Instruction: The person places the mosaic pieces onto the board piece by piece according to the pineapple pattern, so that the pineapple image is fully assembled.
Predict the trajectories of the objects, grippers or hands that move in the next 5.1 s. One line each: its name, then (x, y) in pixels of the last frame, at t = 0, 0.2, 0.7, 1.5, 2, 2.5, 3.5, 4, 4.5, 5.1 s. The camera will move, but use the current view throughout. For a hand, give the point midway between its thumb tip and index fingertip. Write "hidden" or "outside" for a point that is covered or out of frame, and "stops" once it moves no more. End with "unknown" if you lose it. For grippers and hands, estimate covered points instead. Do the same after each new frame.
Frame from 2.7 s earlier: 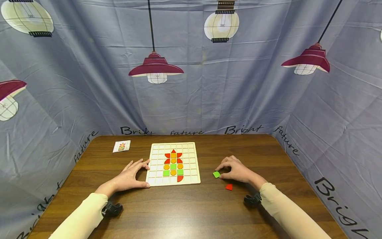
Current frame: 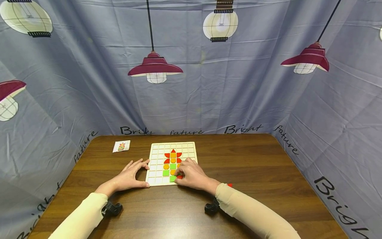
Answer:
red quarter-circle mosaic piece: (230, 186) (230, 186) (230, 186) (230, 186) (230, 186) (228, 186) (223, 178) (222, 177) (221, 174) (219, 173)
right hand: (179, 179) (179, 179) (185, 173) (222, 177) (232, 188) (232, 188) (227, 180) (226, 179) (225, 177) (223, 174)

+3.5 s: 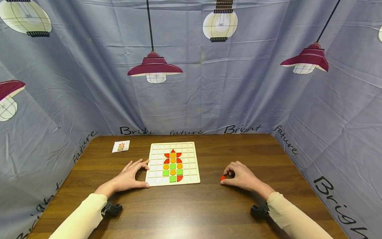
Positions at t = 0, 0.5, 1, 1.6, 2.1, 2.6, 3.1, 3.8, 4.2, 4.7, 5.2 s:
red quarter-circle mosaic piece: (223, 178) (222, 177) (220, 174) (219, 173) (218, 174) (218, 176) (209, 173) (169, 177) (165, 179) stops
right hand: (227, 180) (225, 179) (224, 177) (223, 174) (224, 176) (224, 177) (214, 175) (175, 178) (170, 180) stops

